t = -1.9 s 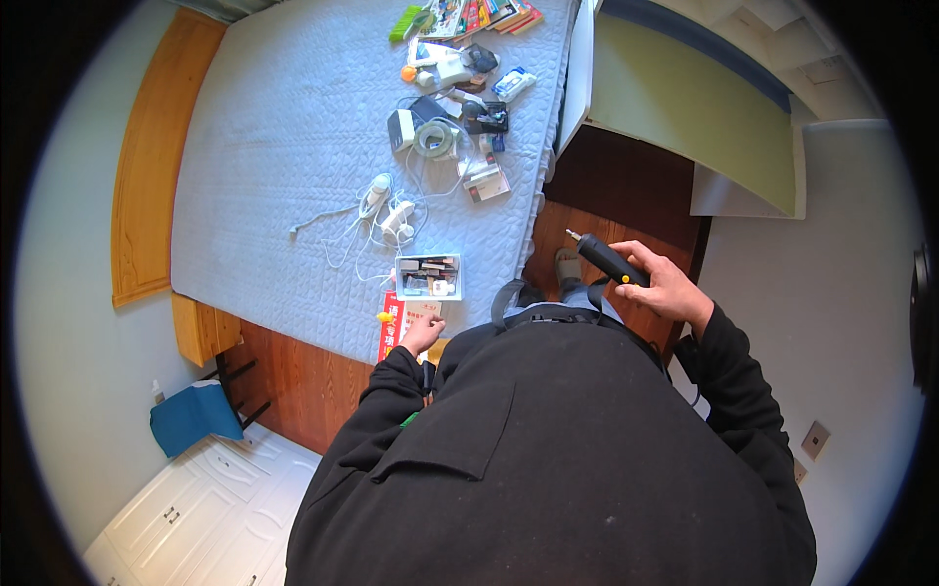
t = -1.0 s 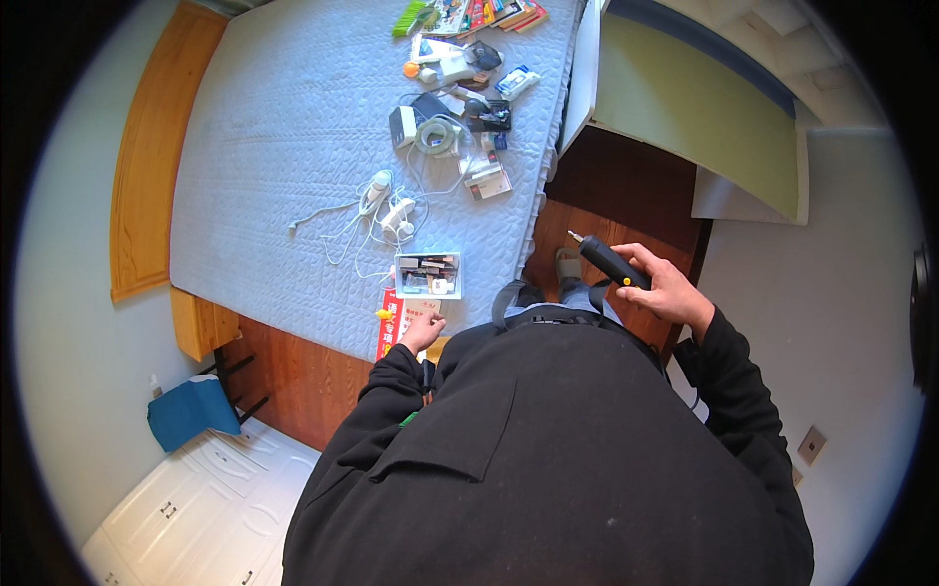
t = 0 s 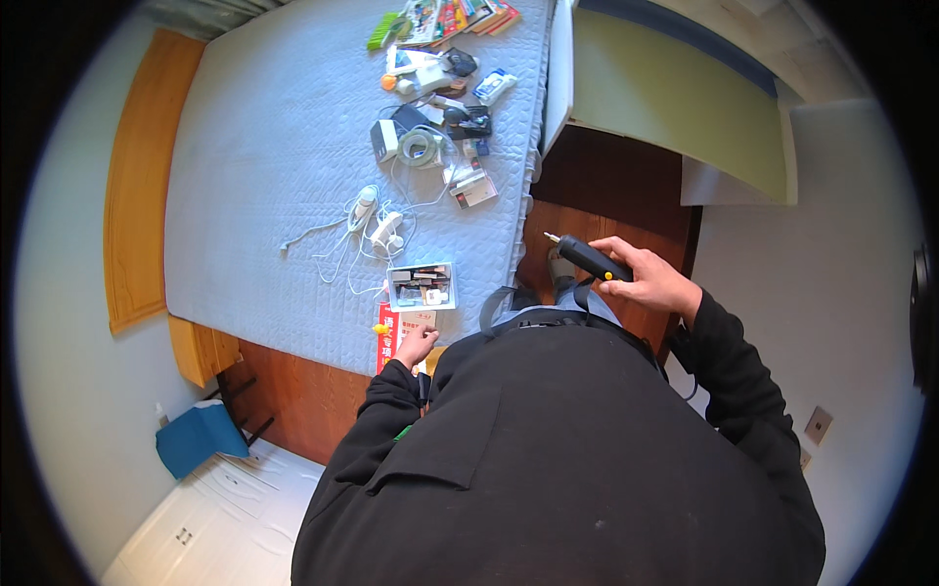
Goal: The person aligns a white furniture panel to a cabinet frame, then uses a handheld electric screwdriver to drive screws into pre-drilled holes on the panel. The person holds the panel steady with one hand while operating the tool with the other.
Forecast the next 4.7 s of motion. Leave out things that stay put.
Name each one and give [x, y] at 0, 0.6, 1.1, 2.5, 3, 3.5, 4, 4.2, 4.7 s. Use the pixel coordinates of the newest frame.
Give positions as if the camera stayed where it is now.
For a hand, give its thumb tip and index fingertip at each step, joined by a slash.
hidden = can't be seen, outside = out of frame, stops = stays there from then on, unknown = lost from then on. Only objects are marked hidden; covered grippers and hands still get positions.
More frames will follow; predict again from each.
black electric screwdriver: [591, 259] [607, 241] [633, 250] [695, 245] [695, 244] [697, 240] [695, 224] [688, 198] [638, 103]
small metal screwdriver bit: [547, 234] [568, 204] [596, 219] [665, 231] [666, 231] [665, 227] [663, 208] [654, 184] [600, 93]
left hand: [438, 333]/[435, 333] [435, 326]/[433, 325] [444, 333]/[439, 332] [536, 339]/[526, 338] [539, 338]/[529, 335] [539, 333]/[529, 332] [532, 303]/[524, 303] [525, 285]/[519, 287] [532, 188]/[545, 205]
right hand: [604, 292]/[593, 251] [614, 275]/[607, 232] [640, 279]/[633, 241] [710, 266]/[693, 235] [710, 265]/[694, 234] [712, 261]/[695, 232] [713, 243]/[696, 215] [706, 216]/[688, 188] [652, 117]/[635, 97]

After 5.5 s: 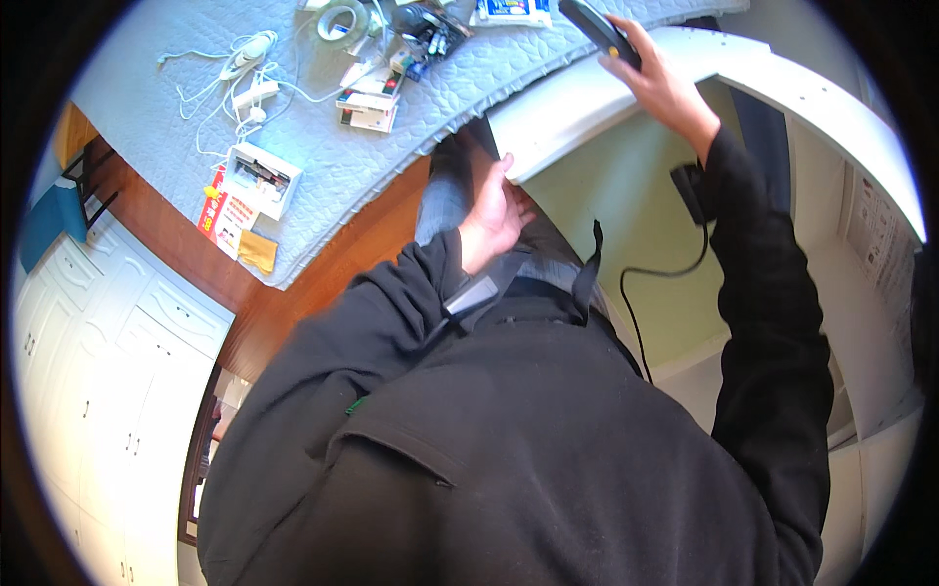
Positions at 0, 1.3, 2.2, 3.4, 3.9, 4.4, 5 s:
black electric screwdriver: [599, 29] [600, 10] [580, 47] [613, 18] [617, 21] [650, 33] [669, 35]
white desk side panel: [587, 100] [594, 90] [587, 99] [598, 93] [595, 94] [610, 81] [613, 77]
small metal screwdriver bit: hidden outside [532, 26] hidden outside outside outside
left hand: [507, 155]/[534, 170] [501, 149]/[518, 153] [508, 143]/[528, 152] [507, 135]/[536, 145] [509, 140]/[537, 149] [531, 134]/[534, 132] [545, 125]/[550, 125]
right hand: [600, 57]/[602, 20] [601, 37]/[619, 1] [605, 77]/[614, 58] [630, 55]/[638, 47] [630, 55]/[644, 43] [658, 64]/[669, 58] [663, 60]/[676, 54]

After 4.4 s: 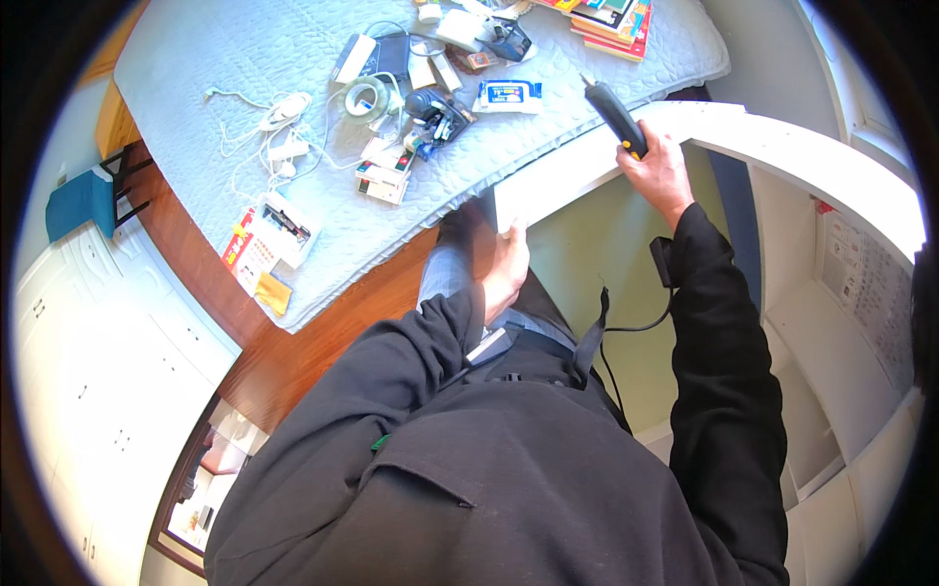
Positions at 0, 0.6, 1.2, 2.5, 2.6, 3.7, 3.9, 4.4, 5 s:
black electric screwdriver: [615, 117] [634, 117] [611, 135] [534, 149] [532, 149] [526, 152] [527, 145] [529, 144] [535, 134]
white desk side panel: [580, 166] [584, 162] [572, 171] [542, 164] [541, 166] [531, 169] [532, 168] [533, 166] [545, 171]
small metal screwdriver bit: [582, 76] [611, 69] [565, 118] [552, 198] [551, 198] [550, 198] [550, 194] [541, 196] [543, 173]
left hand: [514, 215]/[521, 212] [525, 207]/[534, 206] [522, 208]/[538, 211] [540, 223]/[546, 214] stops
right hand: [621, 146]/[632, 139] [627, 141]/[641, 134] [618, 156]/[626, 132] [533, 128]/[540, 126] [530, 129]/[537, 126] [519, 135]/[527, 129] [519, 126]/[528, 120] [525, 131]/[536, 119] [542, 117]/[540, 109]

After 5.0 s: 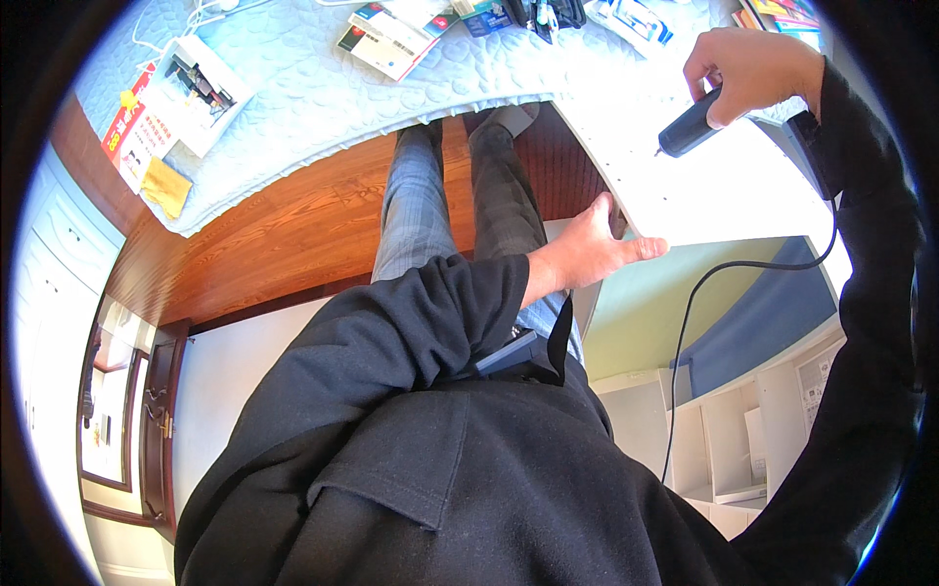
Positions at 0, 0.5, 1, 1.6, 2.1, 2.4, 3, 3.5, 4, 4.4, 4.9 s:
black electric screwdriver: [695, 123] [700, 150] [688, 152] [692, 152] [697, 154] [700, 159] [715, 60] [747, 230] [725, 301] [738, 413] [735, 492]
white desk side panel: [672, 164] [662, 155] [656, 155] [656, 157] [658, 157] [658, 156] [686, 167] [710, 169] stops
small metal screwdriver bit: [656, 154] [664, 197] [662, 198] [664, 196] [664, 195] [662, 195] [661, 186] [653, 178] [708, 233] [757, 529] outside
left hand: [667, 247]/[625, 197] [667, 247]/[632, 201] [663, 247]/[636, 217] [665, 247]/[639, 222] [665, 244]/[632, 217] [661, 239]/[629, 203] [656, 238]/[617, 197] [654, 190]/[647, 168] [701, 211]/[693, 204] [749, 519]/[751, 473] [717, 585]/[733, 555]
right hand: [728, 124]/[718, 102] [720, 150]/[710, 123] [700, 142]/[696, 123] [705, 145]/[701, 125] [699, 149]/[703, 128] [713, 155]/[714, 130] [759, 99]/[745, 60] [765, 267]/[748, 223] [738, 342]/[729, 292] [742, 453]/[744, 390] [730, 525]/[748, 463]

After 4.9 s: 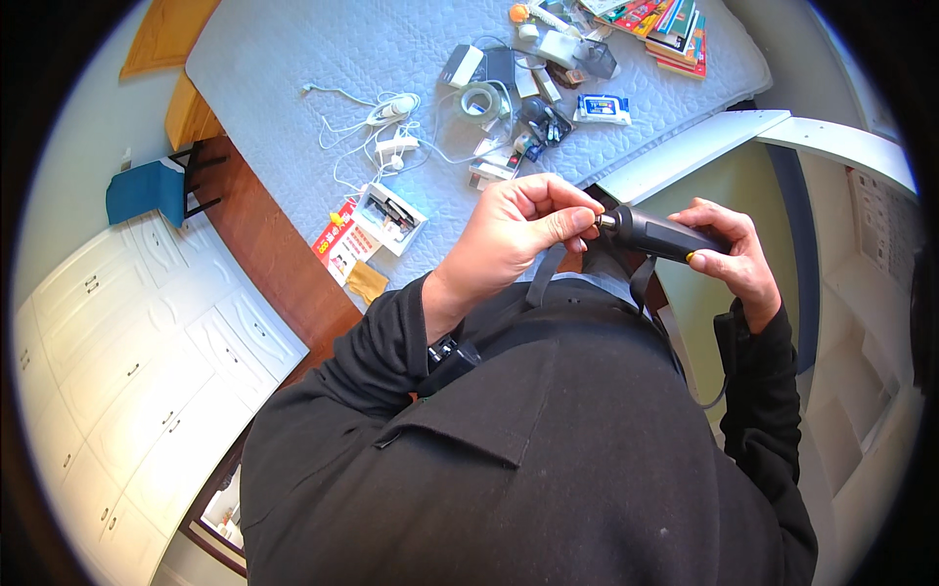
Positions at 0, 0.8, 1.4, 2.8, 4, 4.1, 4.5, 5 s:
black electric screwdriver: [663, 237] [614, 234] [605, 228] [379, 379] [292, 440] [287, 442] [278, 440] [282, 425]
small metal screwdriver bit: [599, 221] [509, 216] hidden [306, 437] [275, 472] [270, 473] [267, 470] [253, 447]
left hand: [586, 215]/[595, 208] [512, 207]/[528, 170] [491, 230]/[515, 184] [479, 434]/[484, 431] [440, 453]/[449, 449] [435, 457]/[442, 455] [385, 481]/[391, 477] [392, 479]/[397, 479]
right hand: [694, 266]/[672, 226] [630, 269]/[624, 216] [604, 264]/[591, 230] [374, 462]/[360, 427] [295, 472]/[288, 464] [290, 474]/[284, 466] [275, 468]/[273, 460] [272, 459]/[271, 446]

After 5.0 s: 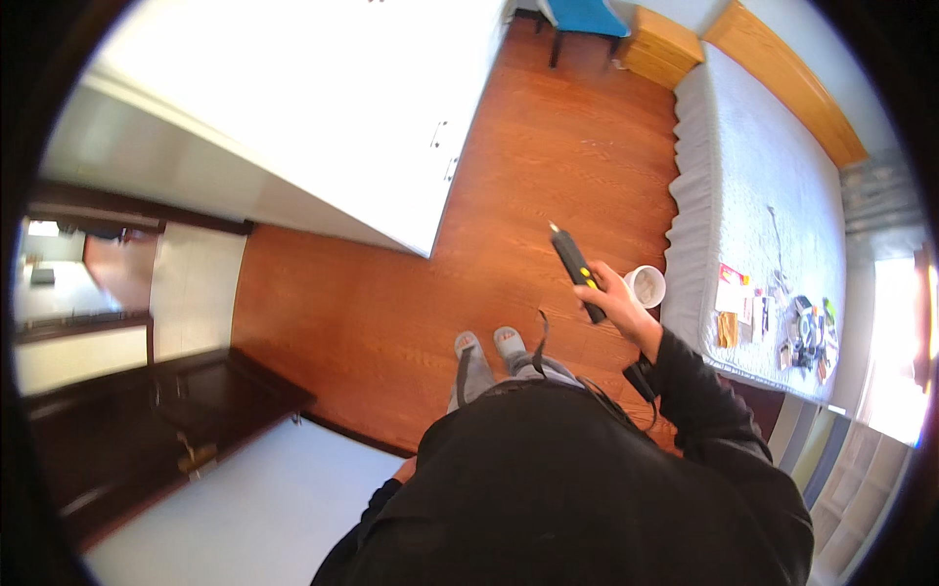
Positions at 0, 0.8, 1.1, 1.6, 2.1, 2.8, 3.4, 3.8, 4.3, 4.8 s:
black electric screwdriver: [580, 274] [681, 380] [692, 379] [706, 371] [756, 368] [786, 360] [786, 360] [786, 360] [786, 360] hidden
left hand: [421, 449]/[420, 452] [518, 258]/[512, 259] [543, 234]/[534, 234] [644, 175]/[638, 176] [654, 235]/[644, 233] [699, 240]/[691, 237] [703, 224]/[697, 220] [680, 209]/[673, 199] [700, 320]/[698, 315] [640, 389]/[648, 386]
right hand: [579, 290]/[580, 275] [707, 372]/[700, 379] [717, 370]/[711, 376] [732, 361]/[725, 365] [777, 361]/[770, 365] [703, 403]/[698, 408] [689, 416]/[685, 416] [572, 383]/[568, 381] [493, 362]/[493, 358] [418, 340]/[418, 333]

